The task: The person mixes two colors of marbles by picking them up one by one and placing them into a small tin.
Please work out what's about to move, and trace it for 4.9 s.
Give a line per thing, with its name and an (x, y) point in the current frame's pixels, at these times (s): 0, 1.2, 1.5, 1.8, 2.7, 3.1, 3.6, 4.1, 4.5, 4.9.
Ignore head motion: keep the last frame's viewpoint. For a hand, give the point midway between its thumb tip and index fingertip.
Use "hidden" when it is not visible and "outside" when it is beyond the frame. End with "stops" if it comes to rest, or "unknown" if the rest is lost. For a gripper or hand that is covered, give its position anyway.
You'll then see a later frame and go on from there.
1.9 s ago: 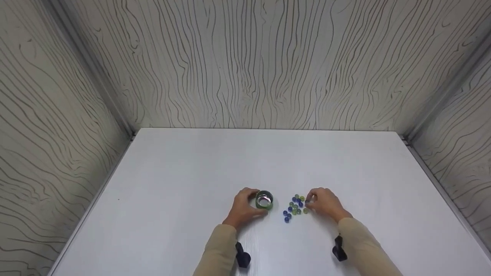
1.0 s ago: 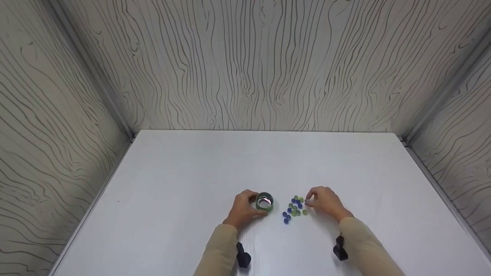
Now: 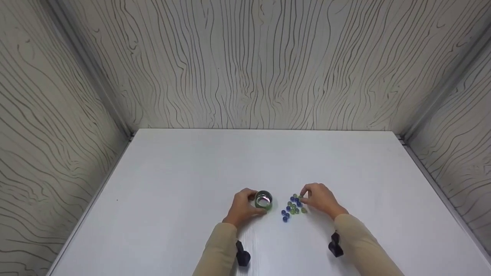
blue glass marble: (301, 196) (291, 195) (287, 195) (285, 195) (277, 195) (274, 195) (270, 196) (263, 203) stops
right hand: (306, 205) (296, 203) (293, 203) (290, 203) (281, 203) (278, 203) (274, 204) (276, 205) (277, 205) (282, 205)

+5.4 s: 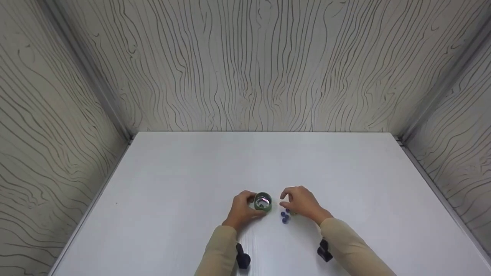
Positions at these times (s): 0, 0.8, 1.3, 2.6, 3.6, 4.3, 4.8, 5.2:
right hand: (286, 208) (296, 211) (302, 214) (308, 216) stops

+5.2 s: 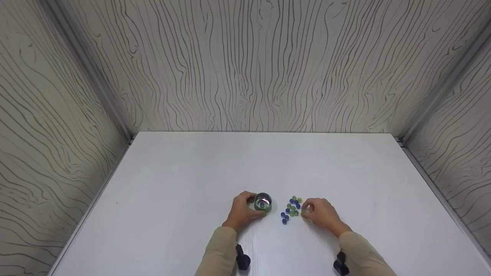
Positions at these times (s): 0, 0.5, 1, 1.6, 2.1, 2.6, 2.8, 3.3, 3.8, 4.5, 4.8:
green glass marble: (304, 210) (303, 208) (300, 208) (295, 207) (290, 206) (287, 205) (286, 205) (282, 203) (277, 203) (274, 203) (273, 203)
right hand: (308, 219) (307, 217) (305, 217) (300, 216) (295, 214) (292, 212) (291, 212) (286, 211) (282, 210) (278, 210) (277, 211)

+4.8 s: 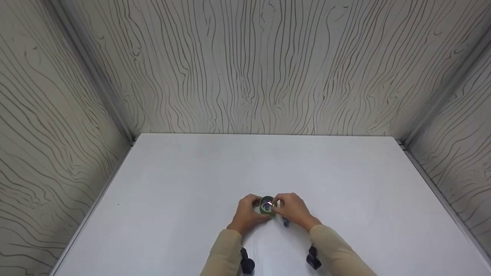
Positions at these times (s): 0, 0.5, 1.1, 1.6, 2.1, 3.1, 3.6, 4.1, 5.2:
right hand: (278, 213) (277, 212) (280, 214) (284, 215) (289, 216) (299, 214) (304, 215) (308, 214) (310, 209)

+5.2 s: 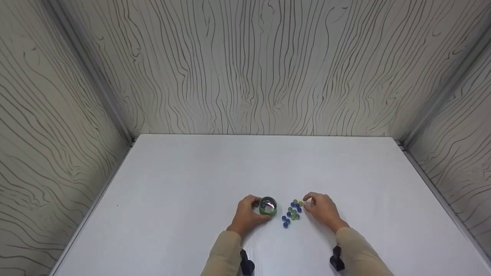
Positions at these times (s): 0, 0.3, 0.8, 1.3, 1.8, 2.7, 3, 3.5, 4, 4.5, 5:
right hand: (309, 210) (309, 209) (308, 210) (308, 210) (308, 210) (309, 211) (310, 211) (309, 211) (307, 212) (303, 211) (299, 212)

